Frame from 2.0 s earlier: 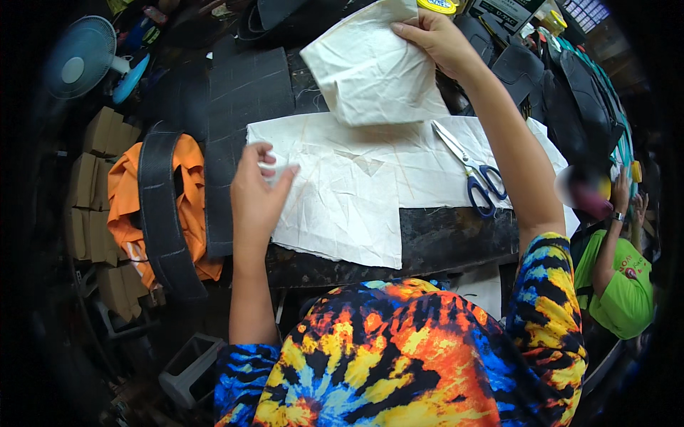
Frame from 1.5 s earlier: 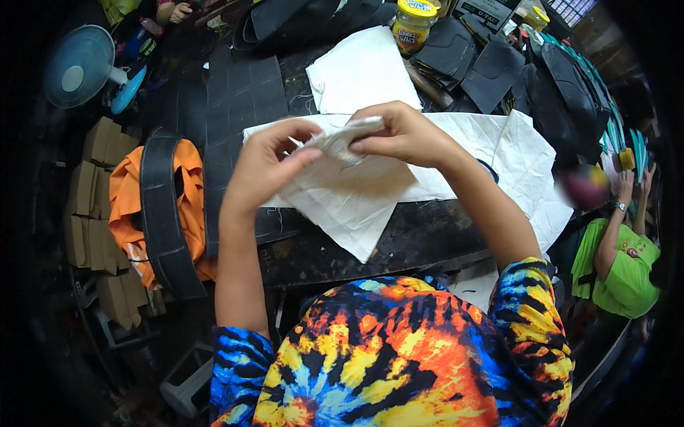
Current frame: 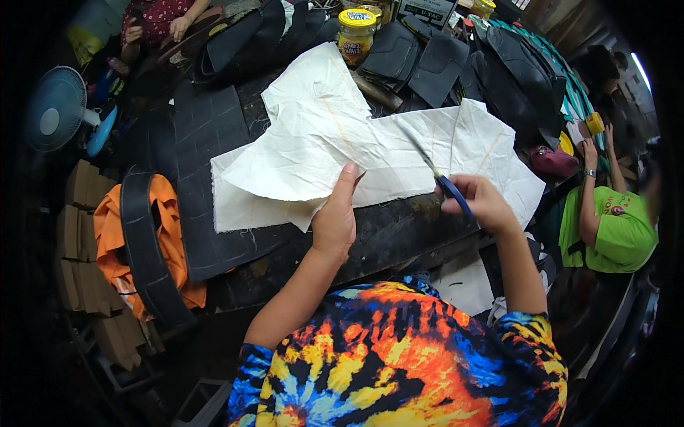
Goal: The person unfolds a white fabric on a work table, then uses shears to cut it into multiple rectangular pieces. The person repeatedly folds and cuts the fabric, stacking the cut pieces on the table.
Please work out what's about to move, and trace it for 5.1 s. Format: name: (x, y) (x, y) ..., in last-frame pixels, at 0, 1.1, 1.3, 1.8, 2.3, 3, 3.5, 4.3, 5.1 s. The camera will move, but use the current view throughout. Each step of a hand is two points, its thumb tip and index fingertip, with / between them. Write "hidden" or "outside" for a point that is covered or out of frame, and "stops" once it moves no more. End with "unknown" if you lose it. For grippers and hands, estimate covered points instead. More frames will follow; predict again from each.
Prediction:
blue-handled shears: (438, 177) (399, 212) (407, 208) (414, 197) (405, 147) (366, 161) (401, 163) (413, 154) (417, 158)
white fabric piece: (302, 155) (318, 171) (332, 176) (337, 177) (319, 173) (303, 187) (337, 199) (311, 213) (315, 210)
left hand: (349, 167)/(342, 151) (370, 196)/(373, 190) (384, 213)/(381, 199) (384, 222)/(374, 197) (298, 221)/(295, 183) (261, 185)/(254, 170) (302, 165)/(305, 129) (261, 189)/(249, 165) (279, 183)/(266, 176)
right hand: (441, 212)/(436, 195) (384, 239)/(389, 240) (393, 226)/(391, 229) (399, 216)/(400, 221) (381, 183)/(390, 170) (346, 196)/(356, 177) (389, 195)/(397, 180) (429, 169)/(437, 156) (320, 157)/(327, 158)

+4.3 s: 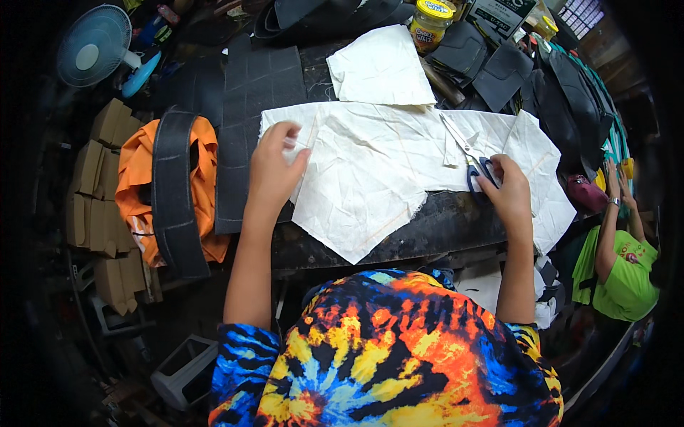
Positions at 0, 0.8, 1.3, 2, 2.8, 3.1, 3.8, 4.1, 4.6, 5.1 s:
blue-handled shears: (470, 156) (477, 160) (477, 160) (477, 160) (477, 160) (477, 160) (477, 160) (477, 160) (475, 158) (495, 143)
white fabric piece: (358, 190) (361, 188) (364, 180) (357, 182) (364, 190) (358, 186) (379, 53) (393, 61) (378, 59) (378, 59)
left hand: (312, 154)/(304, 126) (329, 153)/(318, 142) (332, 126)/(329, 124) (326, 130)/(310, 101) (343, 150)/(360, 142) (336, 147)/(351, 126) (381, 13)/outside (395, 81)/(394, 55) (411, 243)/(421, 215) (430, 266)/(441, 240)
right hand: (481, 175)/(490, 165) (378, 136)/(383, 139) (375, 131)/(380, 134) (368, 144)/(370, 124) (377, 143)/(375, 118) (405, 181)/(406, 174) (408, 84)/(411, 81) (460, 129)/(466, 114) (485, 183)/(491, 175) (489, 166)/(497, 150)

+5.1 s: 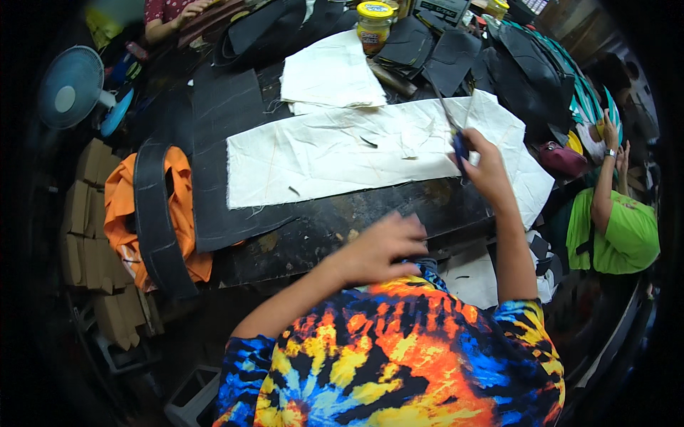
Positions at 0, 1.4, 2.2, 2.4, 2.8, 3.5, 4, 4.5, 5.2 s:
blue-handled shears: (454, 133) (380, 156) (380, 156) (370, 149) (408, 183) (501, 158) (488, 151) (472, 144) (490, 114)
long white fabric strip: (379, 144) (448, 136) (390, 107) (386, 95) (373, 94) (370, 93) (456, 133) (440, 155) (429, 165)
left hand: (409, 267)/(417, 239) (278, 186)/(274, 165) (253, 41)/(248, 40) (256, 39)/(259, 34) (216, 54)/(228, 47) (80, 93)/(97, 58) (316, 202)/(301, 174) (371, 211)/(374, 192) (301, 207)/(281, 184)
right hand: (454, 158)/(459, 140) (568, 174)/(571, 170) (409, 202)/(400, 186) (380, 166)/(381, 149) (416, 192)/(422, 178) (502, 137)/(495, 131) (566, 40)/(576, 35) (472, 154)/(469, 129) (484, 113)/(487, 86)

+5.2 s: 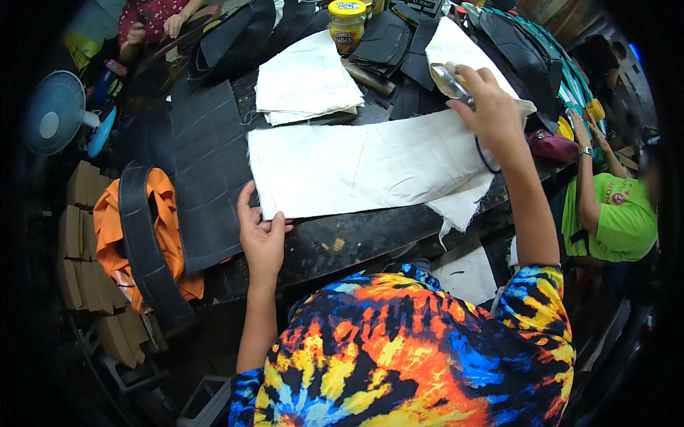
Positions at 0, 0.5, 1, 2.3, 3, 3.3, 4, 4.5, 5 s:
blue-handled shears: (466, 101) (467, 119) hidden (461, 168) (431, 238) (433, 250) (423, 220) (416, 196) (400, 181)
long white fabric strip: (395, 162) (392, 170) (395, 172) (418, 152) (428, 152) (431, 153) (432, 155) (444, 142) (459, 134)
left hand: (280, 210)/(260, 189) (286, 217)/(286, 190) (293, 223)/(288, 198) (352, 220)/(341, 194) (362, 234)/(360, 211) (362, 237)/(361, 213) (358, 250)/(359, 225) (356, 254)/(355, 228) (320, 242)/(322, 227)
right hand: (460, 101)/(460, 73) (462, 126)/(464, 107) (496, 154)/(516, 144) (463, 201)/(461, 193) (433, 251)/(420, 267) (422, 267)/(425, 285) (411, 237)/(413, 248) (405, 211)/(402, 217) (398, 218)/(400, 214)

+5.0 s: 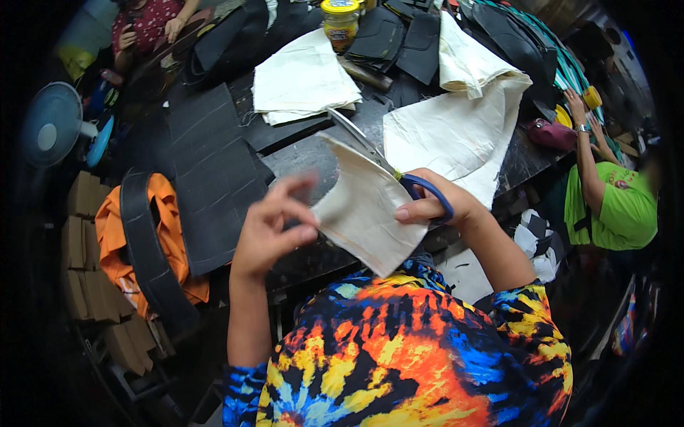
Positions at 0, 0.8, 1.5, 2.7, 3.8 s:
blue-handled shears: (397, 175) (386, 185) (380, 162) (379, 186) (389, 139)
white fabric piece with orange line: (369, 208) (270, 135) (298, 163) (319, 184) (329, 168)
left hand: (317, 240)/(319, 225) (244, 155)/(226, 123) (270, 182)/(242, 138) (294, 216)/(271, 165) (303, 199)/(272, 166)
right hand: (394, 214)/(397, 210) (427, 225)/(385, 232) (437, 168)/(373, 214) (371, 190)/(363, 206) (365, 168)/(362, 153)

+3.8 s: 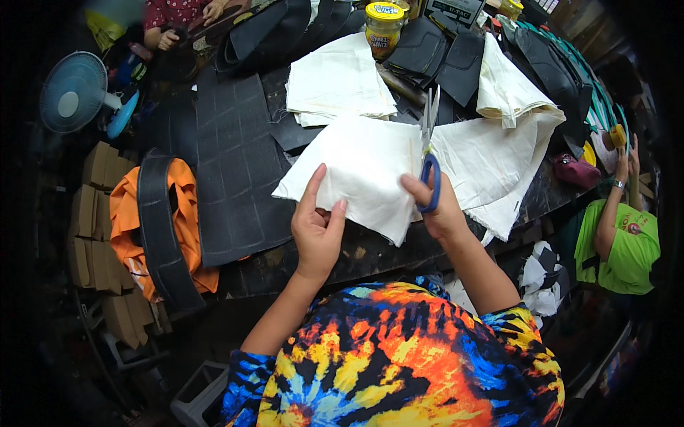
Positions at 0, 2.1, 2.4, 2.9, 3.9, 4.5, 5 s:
blue-handled shears: (429, 155) (530, 99) (515, 109) (552, 69) (496, 162) (421, 257) (391, 242)
long white fabric strip: (494, 155) (425, 152) (432, 148) (413, 88) (409, 164) stops
white fabric piece with orange line: (361, 173) (344, 74) stops
left hand: (337, 202)/(310, 165) (245, 195)/(231, 174) (270, 194)/(273, 180) (162, 162)/(175, 134) (296, 243)/(287, 237) (347, 209)/(328, 182) (362, 208)/(333, 177)
right hand: (403, 180)/(400, 164) (513, 111)/(528, 100) (513, 128)/(522, 109) (550, 68)/(555, 64) (477, 168)/(489, 163) (421, 272)/(426, 281) (382, 259)/(388, 267)

